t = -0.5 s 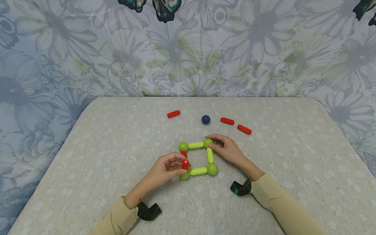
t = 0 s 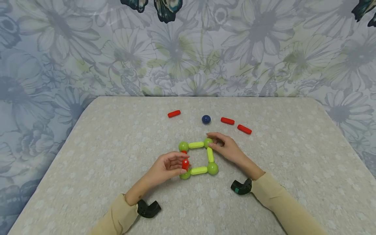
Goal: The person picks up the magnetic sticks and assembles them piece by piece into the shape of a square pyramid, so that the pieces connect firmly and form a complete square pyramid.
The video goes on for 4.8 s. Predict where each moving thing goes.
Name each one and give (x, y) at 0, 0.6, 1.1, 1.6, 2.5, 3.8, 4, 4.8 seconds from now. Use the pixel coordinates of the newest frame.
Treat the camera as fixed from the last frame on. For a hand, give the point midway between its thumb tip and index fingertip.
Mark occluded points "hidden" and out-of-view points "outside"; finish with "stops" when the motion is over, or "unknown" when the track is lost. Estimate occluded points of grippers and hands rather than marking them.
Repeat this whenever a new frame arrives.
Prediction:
red magnetic stick: (186, 165) (185, 166) (197, 170) (212, 165) stops
red magnetic stick: (174, 114) (174, 114) (174, 114) (174, 114) (174, 113) (169, 137) (172, 147) (179, 159)
left hand: (181, 163) (181, 148) (177, 157) (179, 167) (169, 109) (162, 134) (165, 145) (173, 154)
right hand: (203, 140) (207, 169) (209, 158) (207, 143) stops

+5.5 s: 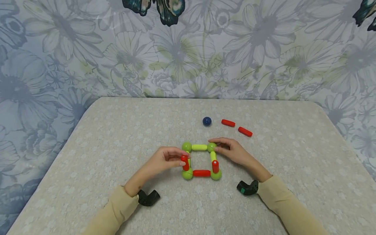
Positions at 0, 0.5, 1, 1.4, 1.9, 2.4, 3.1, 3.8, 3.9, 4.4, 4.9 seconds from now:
red magnetic stick: (216, 166) (216, 166) (216, 166) (216, 165) (214, 148) (212, 141) stops
red magnetic stick: (185, 163) (188, 164) (188, 165) (188, 167) (200, 170) (210, 167) stops
red magnetic stick: (245, 131) (245, 131) (245, 131) (245, 131) (245, 131) (245, 131) (246, 132) (247, 129) (246, 129) (233, 134) (202, 161)
left hand: (182, 159) (184, 158) (184, 146) (182, 152) (176, 166) (180, 170) (184, 148) stops
right hand: (207, 145) (209, 144) (214, 167) (211, 171) (210, 151) (208, 144) (243, 132) (242, 130) (242, 129) (230, 132) (200, 155)

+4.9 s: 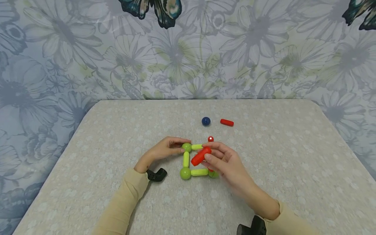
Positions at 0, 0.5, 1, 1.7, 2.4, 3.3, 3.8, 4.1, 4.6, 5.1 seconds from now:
square frame of green magnetic balls and sticks: (199, 161) (199, 161) (199, 161) (199, 161) (199, 158) (197, 140) (199, 144) stops
red magnetic stick: (211, 140) (211, 140) (211, 140) (211, 140) (210, 139) (186, 123) (186, 127) stops
red magnetic stick: (209, 165) (209, 165) (209, 165) (210, 164) (210, 163) (209, 128) stops
red magnetic stick: (201, 156) (185, 167) (184, 166) (185, 165) (185, 165) (208, 146) (212, 148) stops
left hand: (183, 147) (183, 146) (183, 146) (183, 146) (182, 145) (179, 149) (180, 148) (176, 136) (180, 132) (179, 132)
right hand: (199, 151) (177, 162) (177, 163) (191, 148) (205, 167) (204, 130) (225, 121) (226, 124) (226, 122) (230, 117)

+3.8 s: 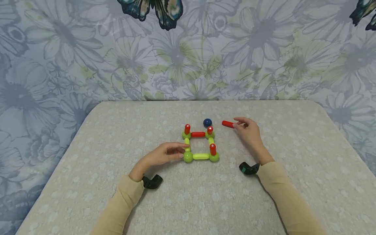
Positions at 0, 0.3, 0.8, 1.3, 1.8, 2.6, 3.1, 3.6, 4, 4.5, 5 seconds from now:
red magnetic stick: (229, 124) (229, 125) (230, 124) (234, 123) (230, 123) (204, 132) (186, 149) (187, 150) (187, 152) (190, 149) (193, 147)
left hand: (181, 150) (177, 139) (181, 135) (180, 134) (180, 134) (180, 135) (180, 135) (180, 135) (175, 140) (186, 148) (189, 144)
right hand: (227, 123) (228, 126) (228, 124) (231, 119) (228, 117) (201, 126) (180, 146) (180, 148) (206, 141) (206, 148) (201, 144)

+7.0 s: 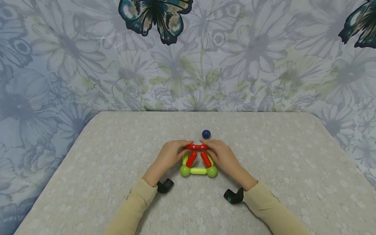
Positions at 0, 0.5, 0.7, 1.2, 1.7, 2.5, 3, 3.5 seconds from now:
dark blue magnetic ball: (206, 134) (206, 134) (206, 134) (206, 134) (208, 132) (196, 147) stops
left hand: (187, 146) (188, 147) (187, 147) (185, 152) (190, 161) (189, 159) (189, 159) (190, 163)
right hand: (199, 146) (199, 146) (199, 146) (204, 128) (199, 131) (189, 148) (202, 153) (199, 162)

